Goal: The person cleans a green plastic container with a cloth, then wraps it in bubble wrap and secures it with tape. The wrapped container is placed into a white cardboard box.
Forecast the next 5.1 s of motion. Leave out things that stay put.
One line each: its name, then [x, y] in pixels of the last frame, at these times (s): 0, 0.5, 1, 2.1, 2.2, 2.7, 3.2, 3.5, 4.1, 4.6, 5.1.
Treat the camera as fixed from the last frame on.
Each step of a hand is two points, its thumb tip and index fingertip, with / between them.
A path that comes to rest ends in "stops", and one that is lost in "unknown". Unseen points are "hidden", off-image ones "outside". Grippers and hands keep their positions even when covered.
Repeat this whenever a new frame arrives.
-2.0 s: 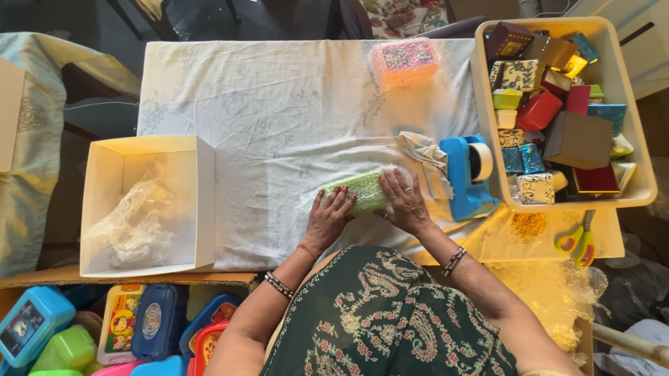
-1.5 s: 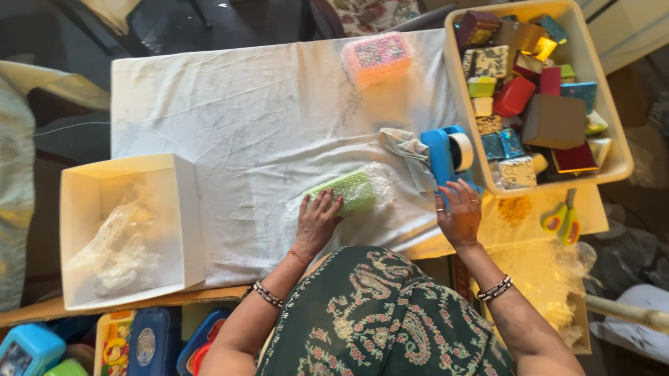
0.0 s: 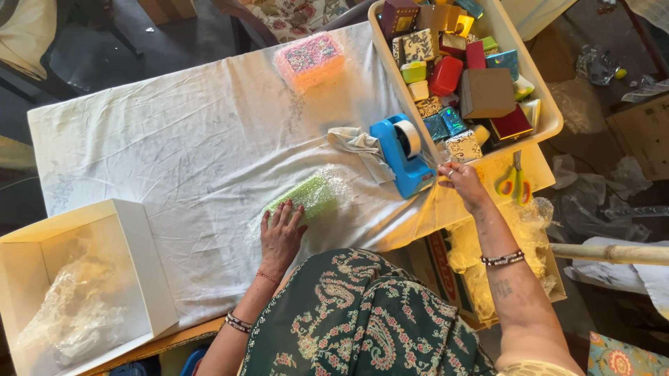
green plastic container in bubble wrap: [304, 200] [304, 200] [309, 202] [306, 203] [306, 202] [308, 203] [314, 205] [314, 219] [296, 185] [325, 156] [320, 162]
strip of clear tape: [431, 160] [429, 181] [398, 198] [325, 212] [324, 211] [327, 212] hidden hidden hidden hidden hidden
left hand: [306, 228]/[301, 207] [305, 227]/[300, 206] [313, 227]/[307, 207] [312, 228]/[305, 203] [313, 228]/[305, 203] [314, 227]/[306, 203] [306, 202]/[291, 189] [314, 212]/[291, 200] [287, 186]/[277, 177] [313, 233]/[295, 212] [310, 207]/[309, 207]
right hand: [442, 166]/[438, 172] [428, 185]/[425, 184] [403, 203]/[402, 200] [323, 213]/[335, 209] [325, 212]/[338, 209] [331, 213]/[339, 220] [338, 218]/[339, 218] [336, 211]/[335, 207] [310, 192]/[312, 181] [334, 162]/[334, 159] [332, 168]/[331, 167]

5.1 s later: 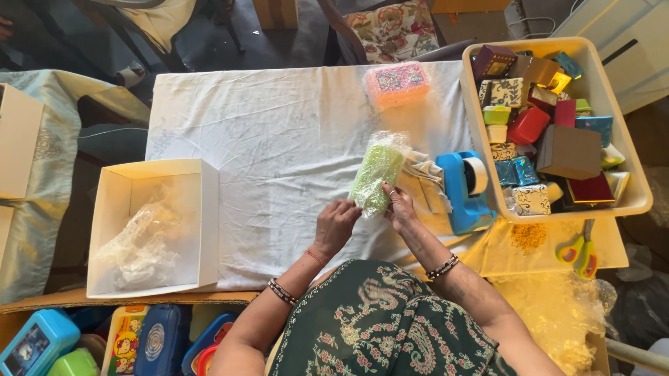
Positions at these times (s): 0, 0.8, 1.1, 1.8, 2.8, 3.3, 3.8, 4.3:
green plastic container in bubble wrap: [377, 174] [365, 188] [362, 198] [354, 188] [352, 191] [350, 188] [349, 190] [345, 191]
left hand: [359, 212]/[358, 211] [359, 232]/[352, 197] [360, 215]/[362, 186] [351, 199]/[332, 182] [337, 196]/[342, 183] [334, 197]/[341, 181] [339, 213]/[341, 181] [339, 213]/[342, 183]
right hand: [386, 184]/[383, 184] [385, 187]/[370, 189] [389, 188]/[367, 202] [374, 200]/[374, 185] [376, 195]/[370, 181] [346, 216]/[357, 197] [353, 210]/[358, 196] [353, 204]/[362, 200]

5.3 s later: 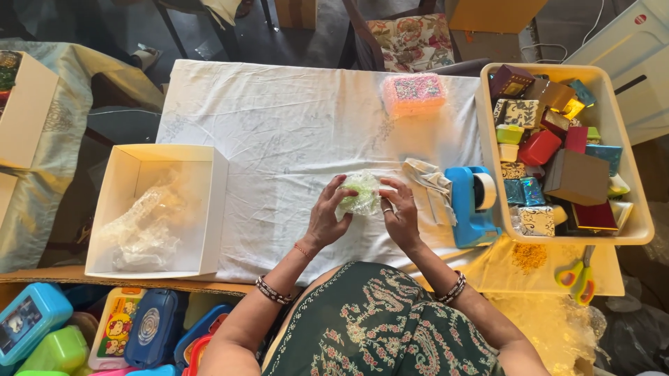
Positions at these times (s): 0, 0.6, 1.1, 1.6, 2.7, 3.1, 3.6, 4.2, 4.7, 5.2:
left hand: [347, 213]/[354, 195] [353, 215]/[354, 198] [353, 214]/[355, 197] [359, 210]/[351, 197] [358, 198]/[355, 189] [355, 201]/[355, 191] [352, 201]/[355, 192] [362, 201]/[351, 187] [358, 202]/[348, 183] [360, 194]/[348, 180]
right hand: [383, 202]/[377, 192] [377, 210]/[368, 197] [378, 204]/[366, 199] [374, 205]/[362, 198] [364, 199]/[362, 191] [362, 201]/[360, 192] [361, 210]/[362, 195] [361, 207]/[363, 192] [362, 197]/[363, 180] [365, 193]/[369, 174]

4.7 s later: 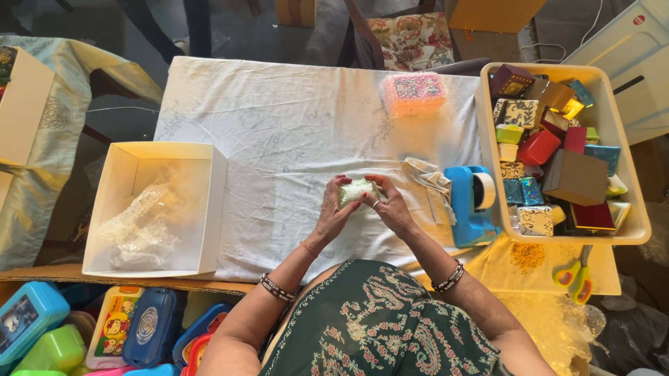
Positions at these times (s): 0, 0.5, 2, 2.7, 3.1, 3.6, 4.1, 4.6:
strip of clear tape: hidden hidden [489, 205] [487, 240] [493, 247] [388, 197] [374, 190] [380, 184]
left hand: [359, 200]/[348, 180] [361, 192]/[349, 177] [356, 182]/[348, 171] [354, 182]/[347, 174] [357, 184]/[348, 174] [370, 190]/[357, 178] stops
right hand: [363, 195]/[364, 177] [366, 191]/[370, 172] [495, 208]/[492, 212] [493, 243]/[488, 246] [492, 250]/[491, 249] [396, 193]/[389, 200] [378, 189]/[375, 199] [386, 181]/[382, 193]

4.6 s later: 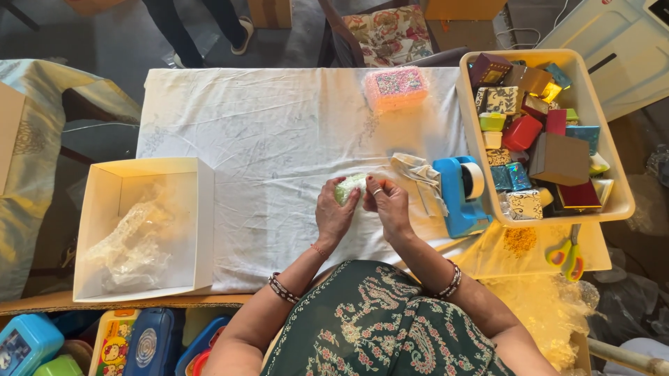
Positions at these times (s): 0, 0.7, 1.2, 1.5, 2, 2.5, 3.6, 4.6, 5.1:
green plastic container in bubble wrap: [352, 189] [352, 187] [349, 185] [348, 184] [343, 182] [341, 181] [338, 192] [361, 198] [364, 195]
left hand: [359, 189]/[343, 179] [353, 187]/[340, 179] [351, 182]/[335, 179] [349, 181]/[333, 178] [345, 177]/[331, 176] [341, 174]/[329, 174] [324, 195]/[322, 180] [336, 202]/[319, 181] [358, 208]/[353, 184]
right hand: [371, 178]/[369, 190] [360, 190]/[360, 203] [354, 193]/[357, 198] [350, 194]/[356, 194] [347, 190]/[364, 193] [344, 191]/[364, 190] [354, 213]/[366, 191] [373, 202]/[377, 178] [381, 204]/[387, 172]

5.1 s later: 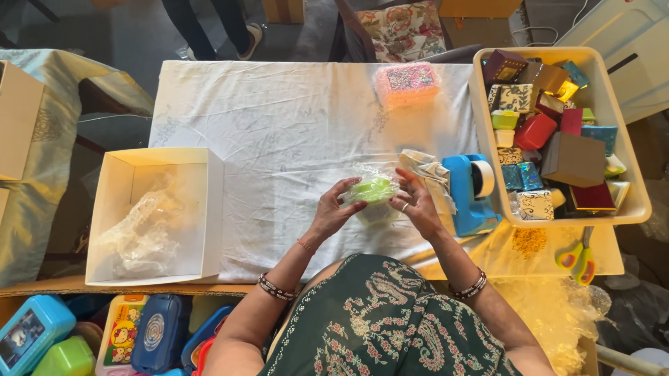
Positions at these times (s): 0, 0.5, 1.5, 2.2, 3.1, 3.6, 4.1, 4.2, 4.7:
left hand: [366, 203]/[361, 180] [369, 203]/[361, 170] [370, 201]/[356, 171] [369, 202]/[357, 180] [361, 193]/[360, 188] [370, 201]/[339, 162] [366, 196]/[363, 186] stops
right hand: [389, 200]/[396, 168] [387, 205]/[395, 174] [387, 193]/[389, 191] [388, 192]/[390, 190] [379, 193]/[381, 182] [380, 205]/[369, 184] [380, 195]/[384, 181] [383, 191]/[387, 184] [376, 196]/[379, 193]

